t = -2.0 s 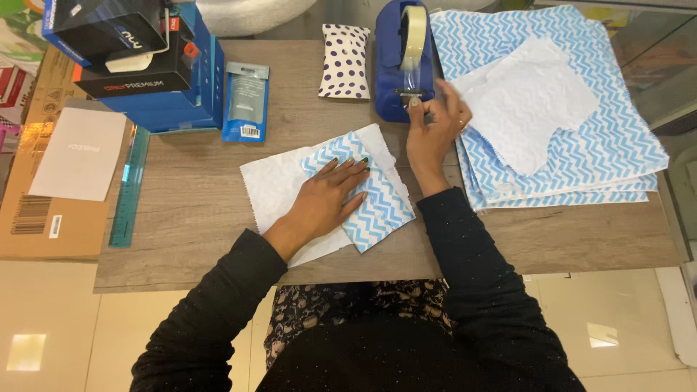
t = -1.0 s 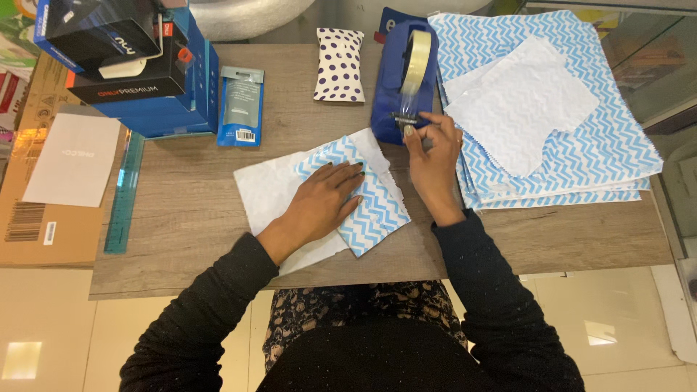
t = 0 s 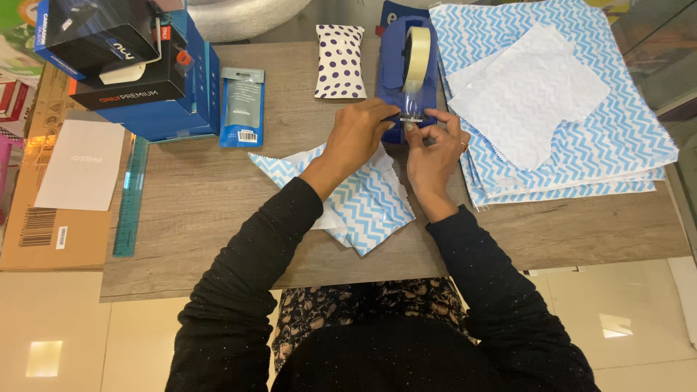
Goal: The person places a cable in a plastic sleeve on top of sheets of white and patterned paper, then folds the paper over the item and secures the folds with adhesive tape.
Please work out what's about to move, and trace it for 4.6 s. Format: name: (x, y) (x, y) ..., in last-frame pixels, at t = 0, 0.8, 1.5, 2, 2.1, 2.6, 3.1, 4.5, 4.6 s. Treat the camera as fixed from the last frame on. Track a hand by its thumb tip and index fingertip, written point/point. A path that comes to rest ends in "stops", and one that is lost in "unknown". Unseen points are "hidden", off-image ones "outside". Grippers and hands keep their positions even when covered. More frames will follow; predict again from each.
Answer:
piece of clear tape: hidden (369, 179) (374, 207) (379, 191) (381, 194) (371, 198) (363, 204) (364, 177) (366, 174)
left hand: (389, 121)/(401, 111) (367, 193)/(360, 172) (354, 181)/(367, 189) (370, 195)/(374, 192) (369, 196)/(373, 195) (365, 201)/(366, 197) (365, 206)/(356, 202) (369, 217)/(349, 173) (369, 216)/(363, 187)
right hand: (409, 124)/(408, 139) (415, 166)/(373, 177) (379, 224)/(381, 219) (392, 191)/(417, 172) (395, 188)/(423, 163) (373, 197)/(373, 187) (372, 187)/(368, 195) (361, 178)/(363, 186) (367, 168)/(368, 173)

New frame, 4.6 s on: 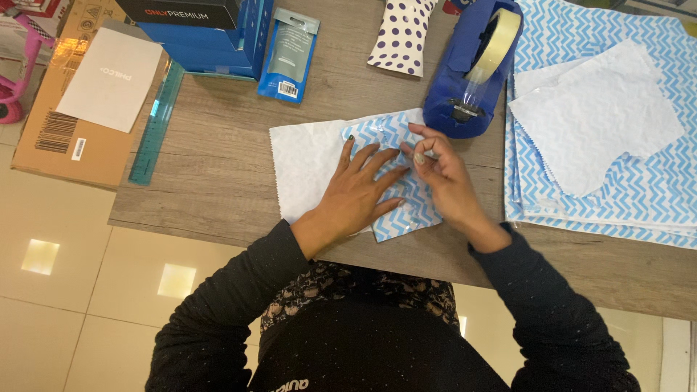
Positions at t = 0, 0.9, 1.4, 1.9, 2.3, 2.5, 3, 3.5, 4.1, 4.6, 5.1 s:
blue chevron paper packet: (390, 176) (381, 190) (380, 191) (380, 190) (382, 189) (373, 190) (383, 180) (389, 186) stops
white rectangular paper sheet: (343, 174) (343, 174) (343, 174) (343, 174) (347, 180) (417, 157) (631, 138) stops
piece of clear tape: (414, 156) (391, 152) hidden hidden hidden hidden hidden hidden hidden hidden hidden
left hand: (401, 200)/(402, 168) (380, 219)/(391, 193) (382, 221)/(393, 196) (379, 217)/(390, 192) (381, 218)/(395, 189) (373, 221)/(387, 189) (394, 205)/(389, 159) (442, 114)/(457, 81) (456, 122)/(459, 103) (458, 116)/(497, 109) (465, 132)/(466, 109)
right hand: (416, 150)/(416, 156) (395, 153)/(394, 153) (394, 149)/(394, 135) (416, 156)/(416, 142) (417, 158)/(424, 160) (485, 147)/(482, 150) (681, 199)/outside (500, 95)/(490, 101) (487, 123)/(476, 127) (484, 120)/(464, 130) (501, 132)/(473, 134)

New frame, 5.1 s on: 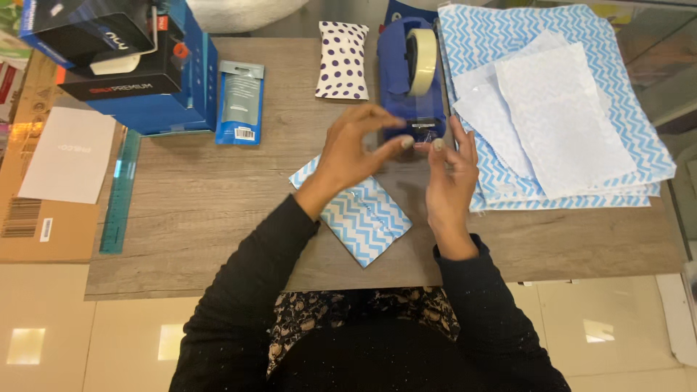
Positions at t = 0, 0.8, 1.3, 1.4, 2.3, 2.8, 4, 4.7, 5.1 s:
blue chevron paper packet: (354, 209) (354, 209) (354, 209) (354, 209) (354, 209) (354, 209) (334, 203) stops
piece of clear tape: (423, 145) (374, 160) (380, 165) (382, 162) (385, 159) (421, 166) (363, 176) hidden hidden
left hand: (408, 145)/(405, 124) (359, 135)/(374, 151) (347, 136)/(384, 162) (353, 140)/(377, 163) (383, 149)/(374, 158) (366, 202)/(376, 178) (360, 215)/(351, 206) (365, 216)/(359, 199) (354, 215)/(358, 203)
right hand: (438, 140)/(416, 145) (416, 165)/(424, 146) (382, 161)/(394, 158) (384, 158)/(392, 162) (388, 149)/(387, 158) (422, 161)/(428, 159) (364, 179)/(366, 185) (366, 177)/(384, 161) (388, 172)/(390, 165)

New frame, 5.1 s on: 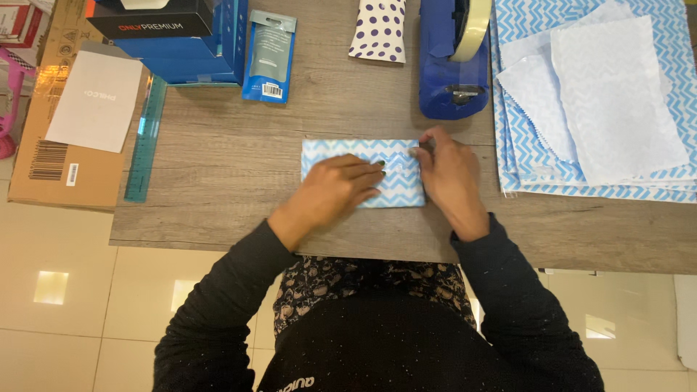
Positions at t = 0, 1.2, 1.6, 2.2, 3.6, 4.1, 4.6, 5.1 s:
blue chevron paper packet: (364, 173) (348, 140) (350, 143) (352, 138) (357, 138) stops
left hand: (381, 190)/(386, 178) (375, 196)/(368, 181) (362, 192)/(360, 193) (356, 187)/(358, 187) (348, 188)/(352, 186) (344, 189)/(334, 190) (338, 189)/(332, 184) (336, 191)/(341, 196)
right hand: (419, 148)/(422, 141) (394, 168)/(394, 171) (388, 181)/(393, 188) (380, 184)/(386, 181) (380, 182)/(377, 186) (380, 186)/(380, 182) (383, 182)/(391, 179) (384, 180)/(373, 192)

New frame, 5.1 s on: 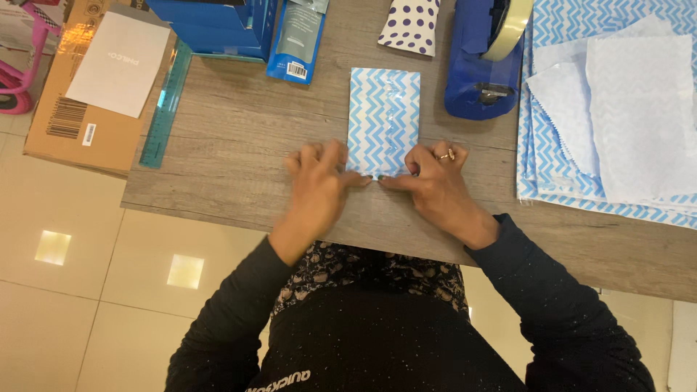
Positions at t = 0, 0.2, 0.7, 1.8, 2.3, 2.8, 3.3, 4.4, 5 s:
blue chevron paper packet: (383, 123) (384, 121) (384, 124) (394, 105) (408, 112) (410, 108) (412, 107) (387, 126) (387, 125)
piece of clear tape: hidden hidden hidden hidden hidden hidden (487, 112) (452, 121) (444, 132)
left hand: (354, 179)/(358, 185) (367, 192)/(368, 187) (388, 215)/(386, 179) (399, 169)/(408, 162) (398, 163)/(479, 97) (395, 169)/(474, 105) (397, 171)/(483, 96) (394, 179)/(437, 142) (397, 181)/(435, 146)
right hand: (403, 173)/(390, 184) (404, 178)/(388, 184) (438, 197)/(415, 190) (510, 80)/(500, 87) (502, 79)/(498, 85) (503, 109)/(495, 115) (499, 112)/(487, 133) (471, 120)/(457, 132) (476, 121)/(447, 131)

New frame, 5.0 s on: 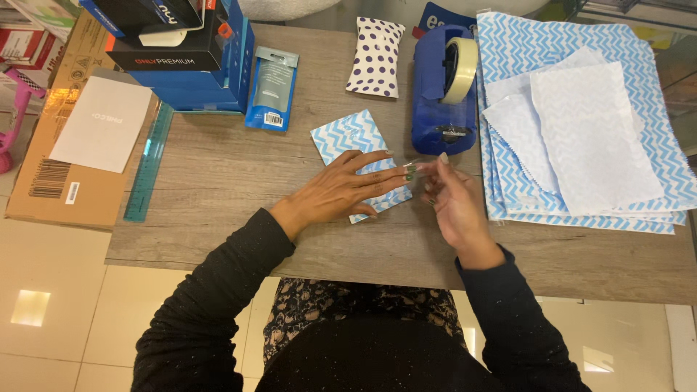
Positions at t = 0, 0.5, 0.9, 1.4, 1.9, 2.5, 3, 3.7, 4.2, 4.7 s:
piece of clear tape: (414, 167) (414, 177) (416, 179) (416, 177) (414, 173) (420, 164) (421, 172) (396, 184) (392, 194) (396, 196)
left hand: (376, 215)/(407, 181) (377, 215)/(411, 186) (377, 214)/(412, 188) (379, 214)/(414, 190) (379, 213)/(414, 191) (382, 225)/(412, 184) (391, 194)/(385, 163) (386, 178)/(382, 180) (388, 188)/(386, 188) (388, 187)/(388, 193)
right hand: (441, 156)/(417, 166) (418, 179)/(418, 160) (418, 176)/(420, 166) (424, 174)/(418, 173) (424, 178)/(424, 174) (431, 167)/(428, 167) (429, 167)/(424, 172) (397, 182)/(403, 159) (395, 190)/(399, 191) (403, 185)/(403, 194)

